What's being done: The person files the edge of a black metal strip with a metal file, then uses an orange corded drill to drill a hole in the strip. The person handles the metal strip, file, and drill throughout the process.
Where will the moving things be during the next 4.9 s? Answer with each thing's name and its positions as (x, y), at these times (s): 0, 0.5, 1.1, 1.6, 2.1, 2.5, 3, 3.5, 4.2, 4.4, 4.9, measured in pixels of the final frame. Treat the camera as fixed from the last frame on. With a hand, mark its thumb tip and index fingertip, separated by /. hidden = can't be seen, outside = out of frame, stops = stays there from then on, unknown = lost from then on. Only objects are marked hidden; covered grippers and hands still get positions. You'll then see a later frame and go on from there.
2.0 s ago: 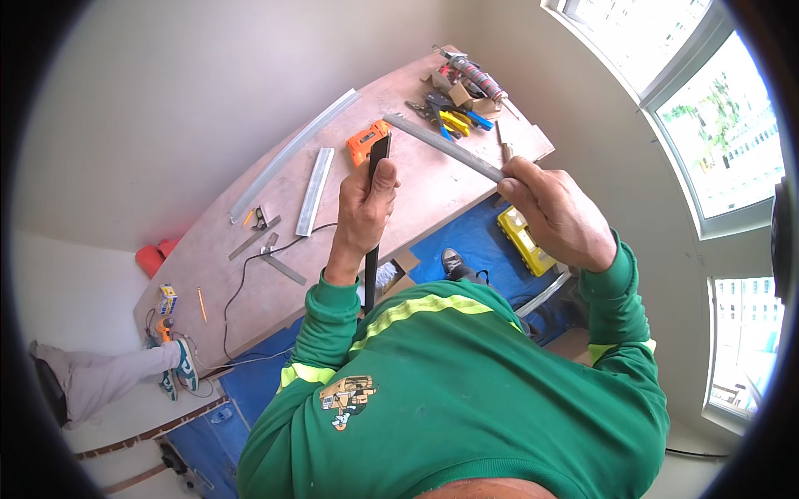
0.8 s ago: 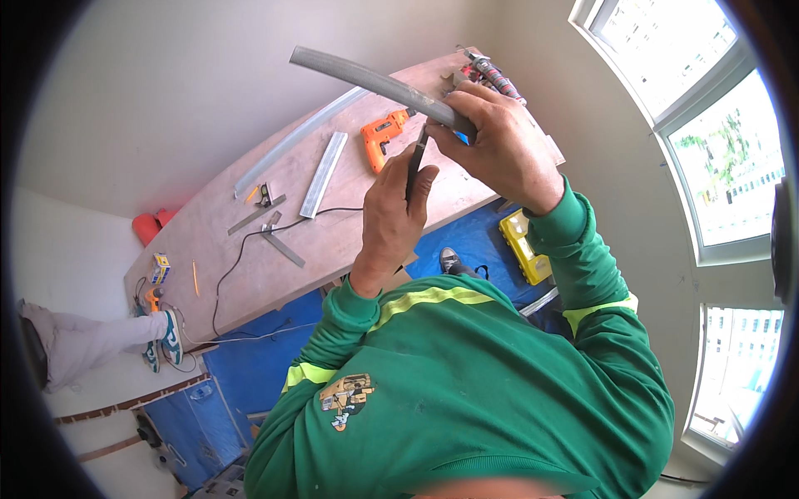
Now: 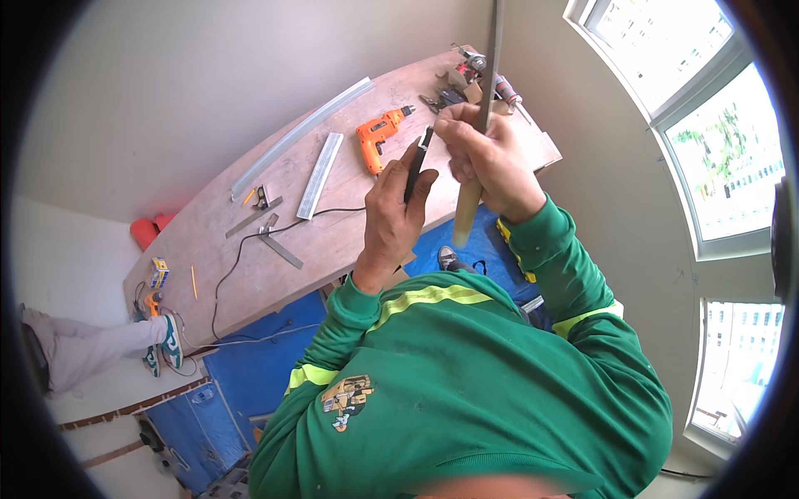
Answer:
black metal strip: (416, 165) (401, 151) (387, 154) (343, 144) (336, 148) (346, 151) (367, 154) (359, 151) (326, 139) (330, 140) (332, 142)
metal file with pale handle: (484, 110) (489, 113) (497, 86) (413, 184) (406, 197) (382, 181) (425, 135) (395, 189) (414, 154) (391, 186) (395, 191)
left hand: (431, 172)/(419, 149) (408, 167)/(399, 146) (395, 164)/(395, 176) (331, 159)/(362, 150) (321, 156)/(354, 150) (335, 157)/(362, 180) (355, 170)/(380, 181) (348, 162)/(373, 182) (319, 154)/(334, 131) (323, 154)/(342, 132) (311, 153)/(350, 146)
right hand: (442, 126)/(440, 129) (459, 109)/(466, 137) (510, 99)/(506, 91) (420, 190)/(394, 186) (406, 220)/(403, 177) (395, 220)/(383, 169) (429, 156)/(419, 91) (405, 215)/(390, 158) (409, 173)/(408, 134) (391, 209)/(386, 162) (396, 211)/(391, 160)

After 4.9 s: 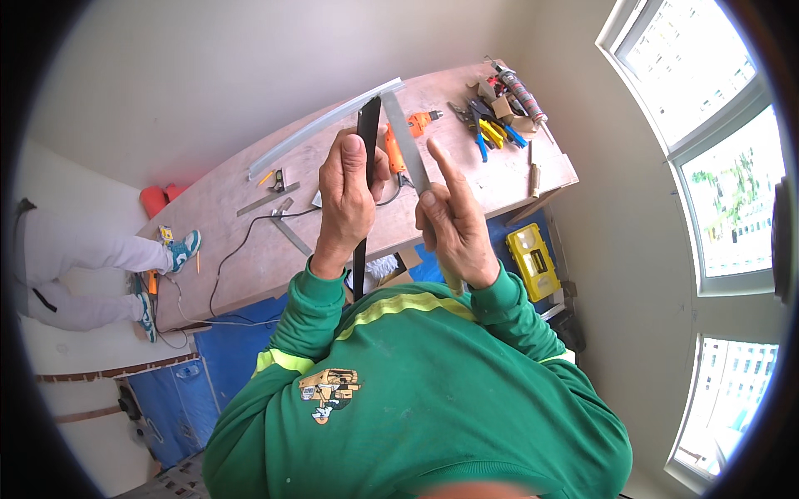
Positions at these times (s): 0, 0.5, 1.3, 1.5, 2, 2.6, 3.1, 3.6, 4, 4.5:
black metal strip: (368, 127) (384, 133) (404, 172) (424, 176) (451, 182) (462, 184) (474, 190) (460, 188) (453, 182) (442, 183)
metal file with pale handle: (422, 185) (432, 157) (515, 86) (500, 124) (485, 128) (512, 62) (510, 126) (514, 34) (472, 121) (456, 144)
left hand: (347, 134)/(383, 135) (372, 142)/(400, 149) (382, 176)/(412, 201) (404, 183)/(428, 207) (454, 197)/(447, 199) (466, 204)/(450, 202) (476, 209)/(463, 202) (461, 204)/(455, 208) (449, 195)/(456, 200) (441, 198)/(447, 199)
right hand: (421, 204)/(422, 154) (445, 194)/(423, 141) (510, 107)/(501, 79) (475, 126)/(491, 110) (478, 112)/(482, 105) (501, 55)/(508, 44) (501, 98)/(506, 91) (498, 33)/(517, 18) (444, 101)/(472, 82) (432, 117)/(453, 114)

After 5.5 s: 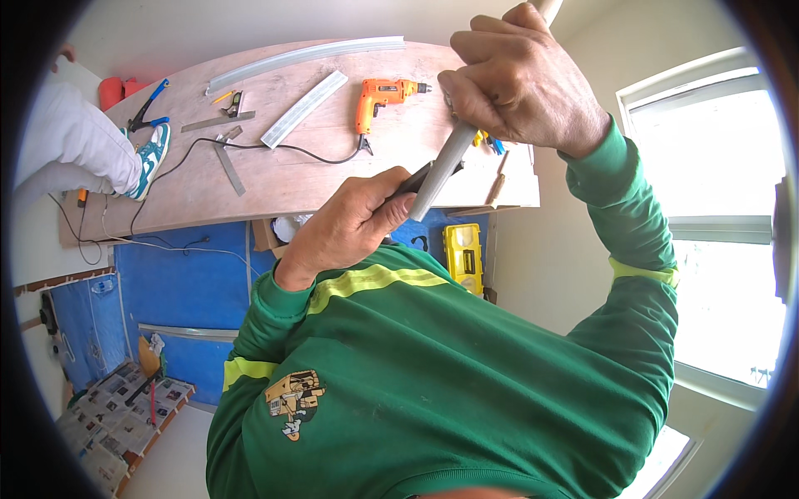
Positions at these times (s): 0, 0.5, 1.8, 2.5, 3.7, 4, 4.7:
black metal strip: (415, 182) (411, 173) (402, 185) (388, 190) (331, 192) (327, 200) (329, 181)
metal file with pale handle: (462, 135) (508, 64) (527, 78) (444, 132) (394, 153) (394, 158) (390, 167)
left hand: (416, 201)/(419, 202) (414, 199)/(406, 203) (405, 207)/(399, 212) (398, 207)/(393, 213) (376, 114)/(366, 126) (358, 114)/(360, 130) (351, 130)/(376, 133)
right hand: (449, 87)/(497, 100) (519, 19)/(550, 46) (536, 28)/(568, 63) (438, 82)/(489, 96) (330, 168)/(339, 173) (331, 174)/(336, 176) (379, 181)/(372, 169)

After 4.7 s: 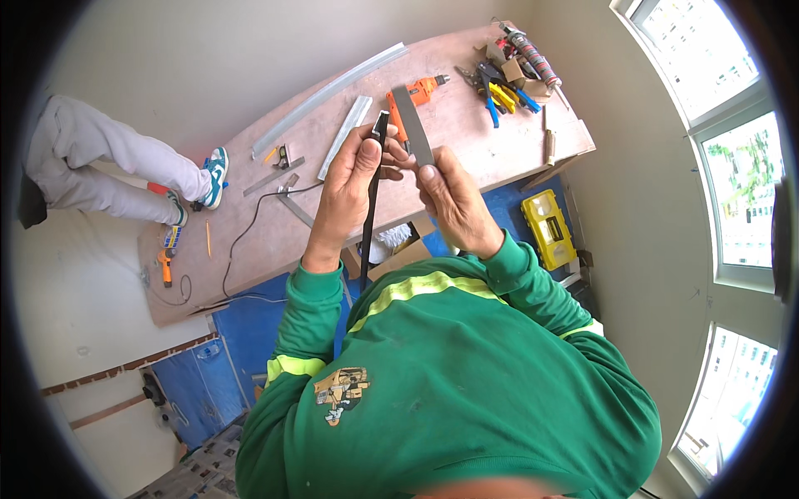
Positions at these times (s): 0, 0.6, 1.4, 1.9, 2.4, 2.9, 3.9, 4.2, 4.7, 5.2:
black metal strip: (373, 187) (374, 262) (448, 164) (463, 171) (458, 154) (439, 162) (430, 158) (438, 159) (449, 166) (442, 162)
metal file with pale handle: (423, 157) (426, 175) (485, 188) (473, 169) (517, 181) (501, 197) (471, 156) (494, 175) (496, 184) (485, 173)
left hand: (371, 138)/(398, 133) (389, 145)/(424, 145) (437, 167)/(459, 155) (455, 174)/(477, 169) (454, 166)/(464, 153) (405, 131)/(455, 144) (417, 138)/(440, 137) (425, 145)/(446, 146) (435, 149)/(458, 152) (428, 149)/(447, 152)
right hand: (417, 173)/(409, 165) (425, 186)/(423, 182) (484, 202)/(485, 192) (479, 186)/(476, 174) (524, 190)/(517, 179) (504, 207)/(511, 200) (474, 167)/(491, 173) (496, 180)/(510, 187) (497, 194)/(513, 201) (488, 183)/(504, 188)

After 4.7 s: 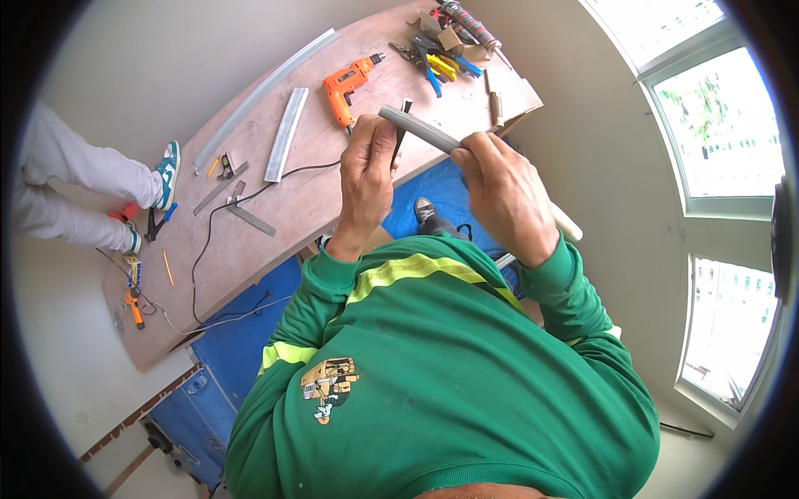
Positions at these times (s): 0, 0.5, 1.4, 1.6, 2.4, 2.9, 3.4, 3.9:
black metal strip: (399, 137) (392, 133) (377, 116) (406, 124) (388, 114) (393, 122) (381, 128) (376, 125)
metal file with pale handle: (453, 146) (440, 137) (448, 124) (414, 74) (447, 100) (445, 69) (423, 101) (478, 116)
left hand: (383, 121)/(407, 122) (376, 122)/(396, 123) (388, 121)/(385, 109) (415, 133)/(410, 116) (398, 123)/(395, 110) (404, 131)/(397, 113) (390, 134)/(389, 119) (383, 133)/(380, 118)
right hand: (456, 156)/(473, 161) (444, 146)/(462, 149) (447, 135)/(465, 133) (418, 83)/(435, 83) (450, 112)/(468, 114) (448, 76)/(458, 88) (437, 99)/(438, 117) (489, 114)/(487, 129)

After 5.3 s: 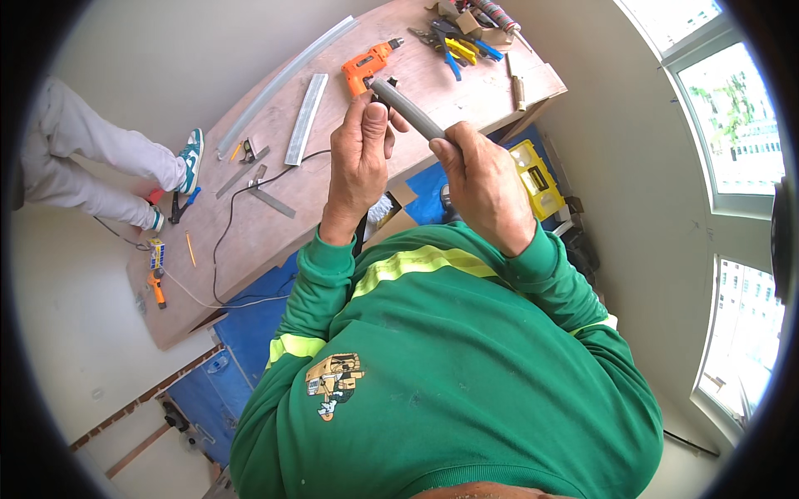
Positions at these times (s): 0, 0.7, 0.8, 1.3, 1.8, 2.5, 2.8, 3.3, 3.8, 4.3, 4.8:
black metal strip: (381, 101) (405, 99) (404, 96) (410, 120) (423, 128) (330, 120) (237, 229) (185, 341) (219, 348) (260, 421) (269, 410)
metal file with pale handle: (436, 135) (498, 38) (518, 36) (456, 54) (425, 84) (434, 63) (405, 120) (406, 96) (414, 92) stops
left hand: (377, 100)/(399, 103) (403, 105)/(415, 106) (400, 102)/(413, 110) (443, 120)/(422, 129) (452, 128)/(434, 126) (318, 127)/(309, 120) (191, 224)/(189, 221) (147, 329)/(143, 331) (235, 340)/(238, 344) (236, 436)/(247, 428) (248, 416)/(258, 410)
right hand: (435, 147)/(453, 151) (497, 49)/(500, 50) (521, 47)/(521, 46) (426, 32)/(455, 35) (401, 60)/(438, 45) (436, 59)/(432, 59) (405, 118)/(418, 118) (409, 106)/(408, 89) (401, 181)/(398, 159) (374, 223)/(368, 199) (415, 125)/(412, 102)

